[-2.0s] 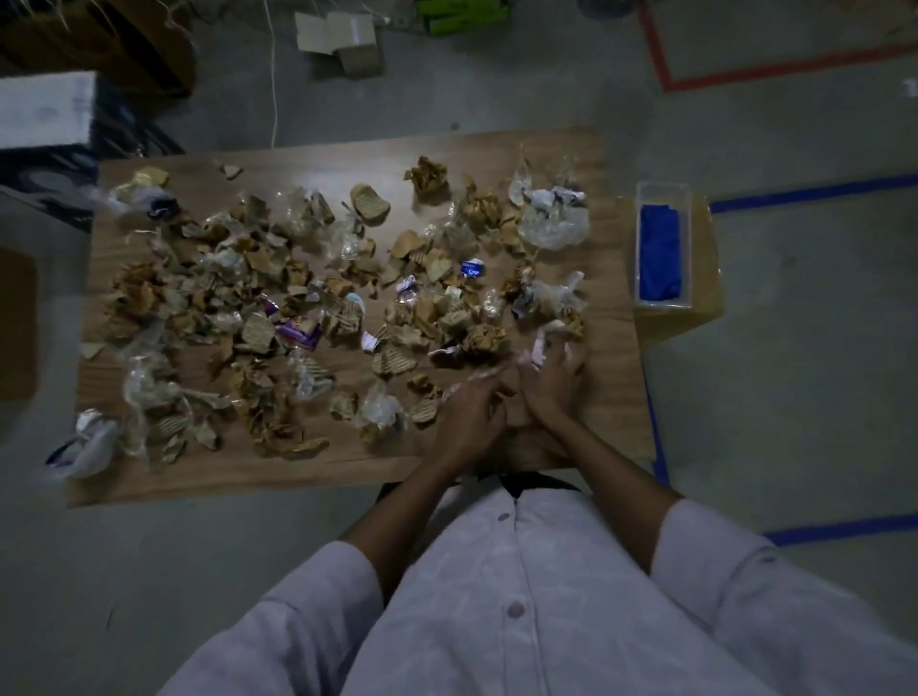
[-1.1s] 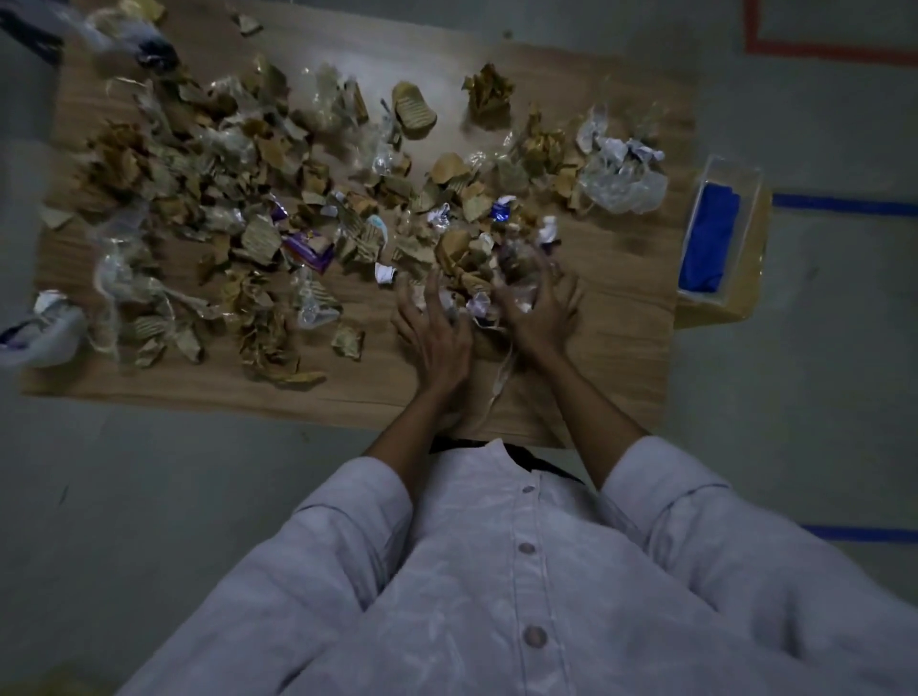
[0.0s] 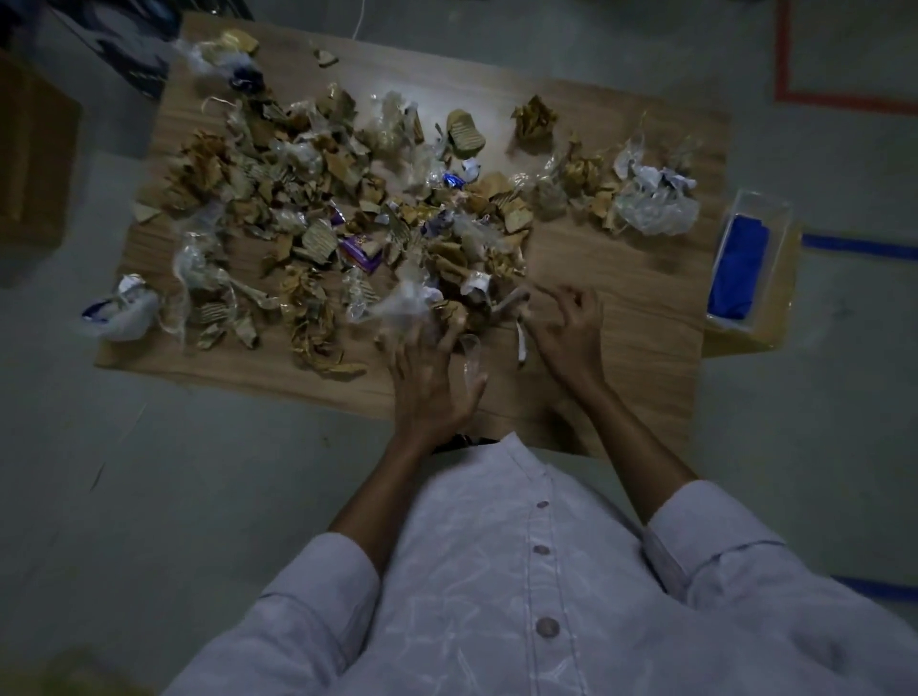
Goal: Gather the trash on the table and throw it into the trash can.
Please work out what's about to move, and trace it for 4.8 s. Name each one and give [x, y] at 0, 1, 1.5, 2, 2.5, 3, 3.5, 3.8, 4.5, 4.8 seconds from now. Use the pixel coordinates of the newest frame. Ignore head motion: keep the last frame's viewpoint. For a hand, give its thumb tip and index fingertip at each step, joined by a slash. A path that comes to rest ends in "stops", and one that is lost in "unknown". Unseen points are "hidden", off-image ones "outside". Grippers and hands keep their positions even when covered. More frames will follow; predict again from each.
pile of cardboard and plastic scraps: [373, 237] [370, 219] [380, 208] [418, 208] [386, 208] [362, 200] [345, 214] [345, 205] [385, 181] [385, 181]
crumpled brown paper: [534, 121] [534, 121] [534, 121] [534, 121] [534, 121] [534, 121] [534, 121] [534, 121] [550, 114] [549, 147]
small clear plastic wad: hidden hidden hidden hidden [670, 132] [670, 132] [670, 132] [670, 132] [680, 126] [572, 164]
crumpled clear plastic bag: [656, 205] [656, 205] [656, 205] [648, 194] [591, 198] [528, 187] [470, 233] [480, 236] [529, 250] [529, 250]
left hand: [484, 373]/[452, 317] [457, 287]/[443, 249] [496, 275]/[493, 247] [630, 209]/[639, 156] [578, 224]/[574, 180] [517, 207]/[528, 146] [460, 252]/[455, 219] [457, 238]/[461, 201] [564, 149]/[572, 107] [554, 168]/[561, 142]
right hand: [528, 311]/[540, 289] [478, 279]/[474, 243] [563, 285]/[562, 244] [664, 166]/[693, 152] [574, 215]/[588, 190] [523, 188]/[539, 153] [468, 223]/[474, 209] [467, 228]/[484, 206] [630, 143]/[660, 126] [569, 172]/[571, 158]

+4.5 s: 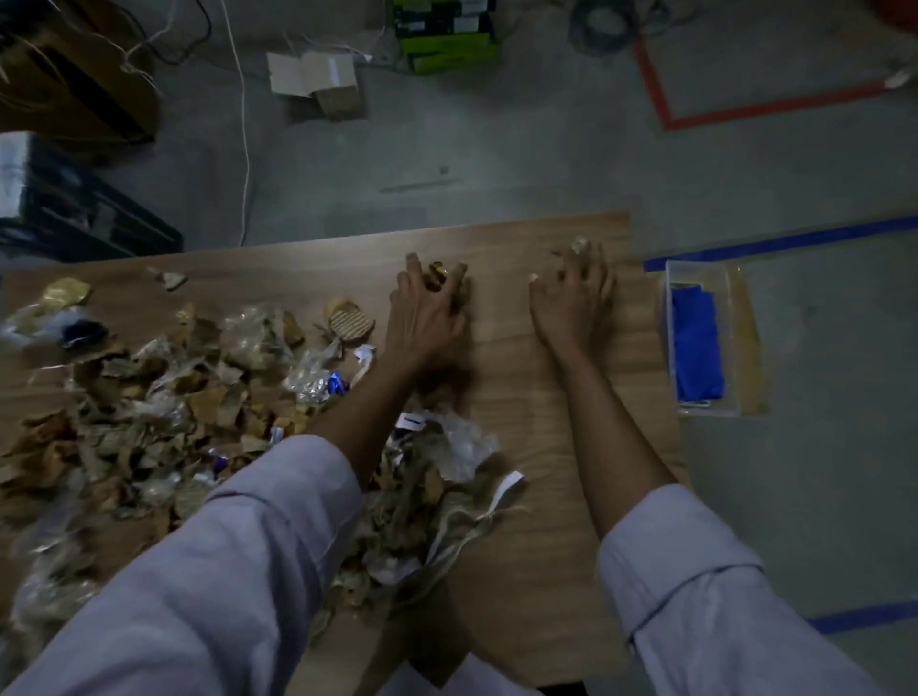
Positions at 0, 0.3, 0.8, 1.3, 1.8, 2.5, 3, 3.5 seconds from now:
pile of cardboard and plastic scraps: [251, 438] [251, 438] [215, 497] [180, 511] [250, 493] [147, 581] [239, 563] [225, 575]
crumpled brown paper: [436, 276] [442, 324] hidden hidden hidden hidden hidden hidden
small clear plastic wad: [581, 253] [475, 332] hidden hidden hidden hidden hidden hidden
left hand: [464, 308]/[458, 261] [454, 350]/[456, 311] [345, 453]/[339, 418] [228, 421]/[230, 383] [252, 364]/[233, 341] [255, 495]/[214, 440] [300, 533]/[299, 476] [203, 655]/[130, 637]
right hand: [534, 280]/[560, 252] [476, 339]/[474, 320] [358, 466]/[348, 419] [309, 405]/[301, 367] [258, 381]/[258, 328] [258, 509]/[227, 462] [325, 515]/[331, 463] outside/[211, 656]

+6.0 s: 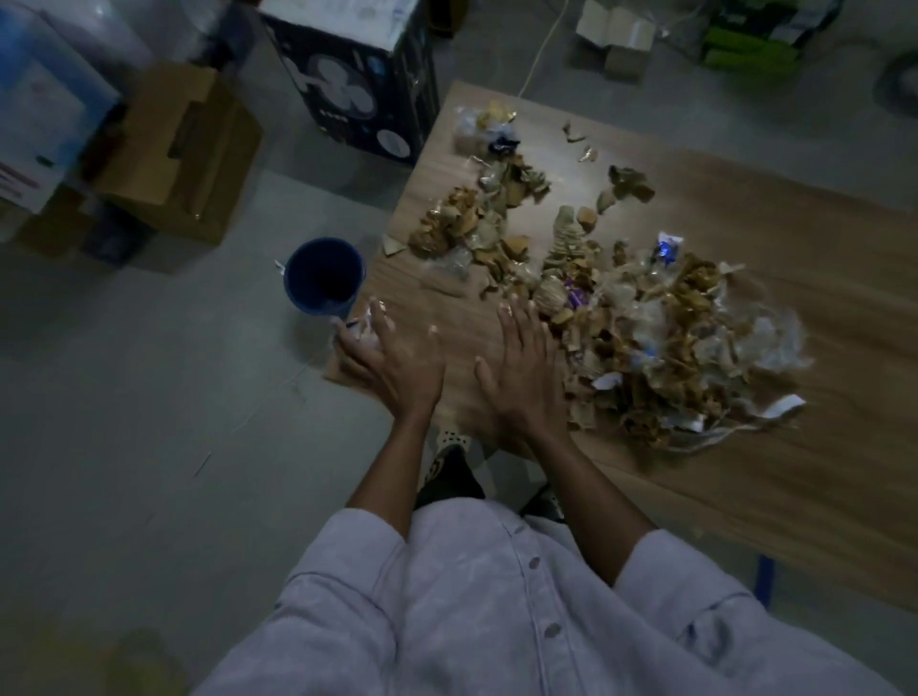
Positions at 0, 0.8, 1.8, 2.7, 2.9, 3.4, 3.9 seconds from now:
pile of cardboard and plastic scraps: [631, 330] [669, 349] [652, 337] [652, 352] [654, 355] [666, 353] [656, 360]
white and purple plastic bag: [361, 334] [468, 245] [630, 272] hidden hidden hidden hidden
left hand: [435, 329]/[379, 305] [465, 225]/[462, 204] [648, 233]/[646, 236] [554, 276]/[526, 239] [572, 269]/[561, 230] [572, 241]/[563, 249] [631, 254]/[635, 248]
right hand: [483, 359]/[509, 307] [445, 258]/[495, 203] [620, 277]/[651, 248] [565, 274]/[583, 256] [581, 266]/[593, 254] [605, 260]/[621, 238] [647, 281]/[652, 247]

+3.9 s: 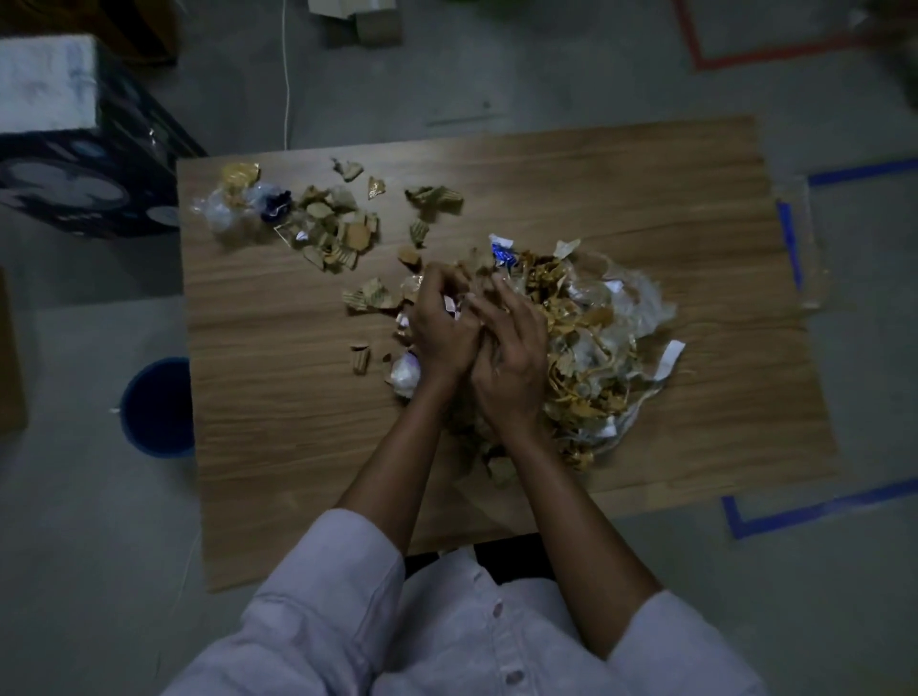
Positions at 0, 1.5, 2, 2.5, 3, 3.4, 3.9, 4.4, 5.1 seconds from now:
pile of cardboard and plastic scraps: [545, 352] [564, 339] [564, 339] [551, 354] [537, 354] [548, 360] [538, 353] [541, 354] [534, 346]
bundle of gold, blue and clear wrappers: [241, 198] [286, 216] [349, 292] [447, 304] [413, 304] [409, 298] [409, 298] hidden hidden
left hand: [465, 302]/[466, 296] [285, 212]/[277, 214] [330, 285]/[347, 301] [444, 315]/[447, 286] [397, 315]/[383, 273] [394, 329]/[380, 298] [371, 302]/[367, 323] [498, 347]/[483, 297] [390, 216]/[370, 199]
right hand: [493, 328]/[480, 292] [304, 238]/[309, 220] [361, 263]/[373, 267] [462, 312]/[471, 295] [438, 297]/[449, 269] [432, 308]/[432, 290] [452, 303]/[451, 286] [487, 330]/[484, 314] [433, 226]/[440, 196]

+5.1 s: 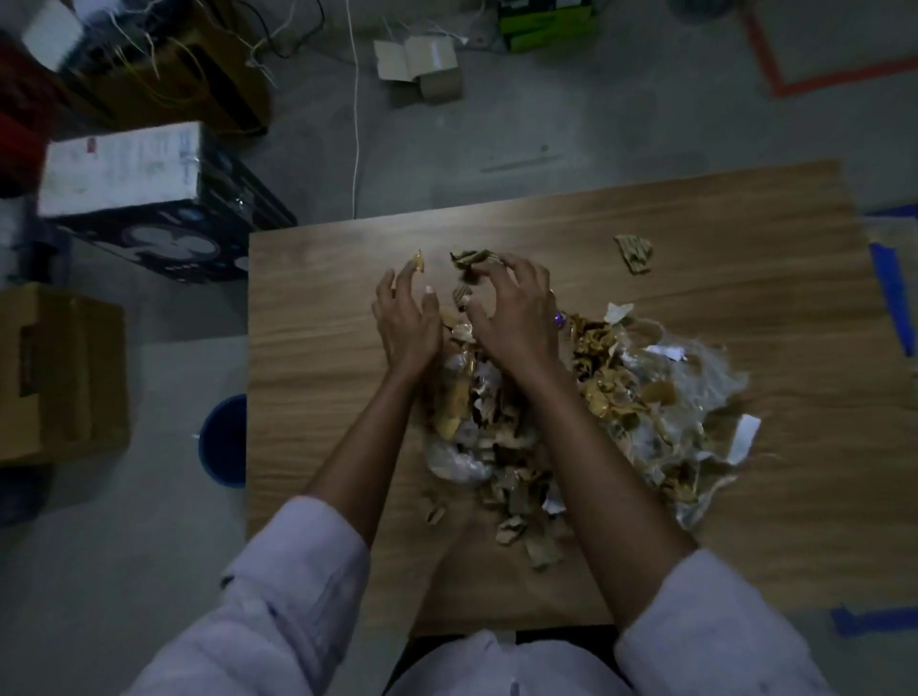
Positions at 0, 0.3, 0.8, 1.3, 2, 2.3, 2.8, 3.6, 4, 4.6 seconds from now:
pile of cardboard and plastic scraps: [581, 416] [581, 416] [581, 416] [575, 428] [562, 438] [562, 438] [562, 438] [563, 439] [562, 418] [568, 402]
left hand: [430, 287]/[414, 268] [428, 273]/[420, 255] [442, 345]/[450, 330] [457, 402]/[449, 355] [459, 550]/[458, 538] [485, 551]/[491, 511] [496, 548]/[504, 524] [549, 471]/[558, 419] [604, 611]/[621, 601] [699, 548]/[687, 511]
right hand: [470, 299]/[479, 268] [455, 296]/[456, 262] [511, 329]/[503, 297] [491, 392]/[503, 349] [500, 561]/[530, 535] [496, 535]/[509, 517] [514, 560]/[519, 524] [569, 476]/[583, 434] [668, 583]/[676, 552] [710, 498]/[714, 464]

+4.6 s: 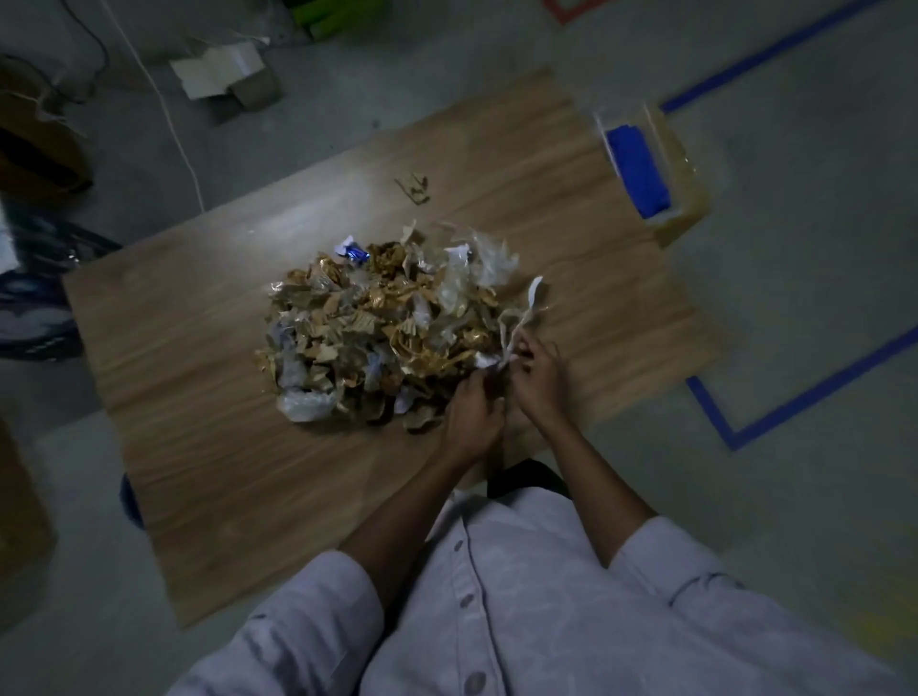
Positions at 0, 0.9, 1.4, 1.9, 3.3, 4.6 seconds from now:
corrugated cardboard scrap: [413, 188] [411, 191] [402, 257] hidden hidden hidden
left hand: [502, 396]/[495, 374] [426, 269]/[397, 247] [387, 275]/[377, 261] [399, 323]/[400, 305] [393, 345]/[371, 305] [410, 357]/[396, 347]
right hand: [514, 360]/[515, 334] [411, 226]/[407, 195] [399, 269]/[382, 254] [419, 298]/[410, 290] [397, 348]/[397, 290] [417, 312]/[448, 292]

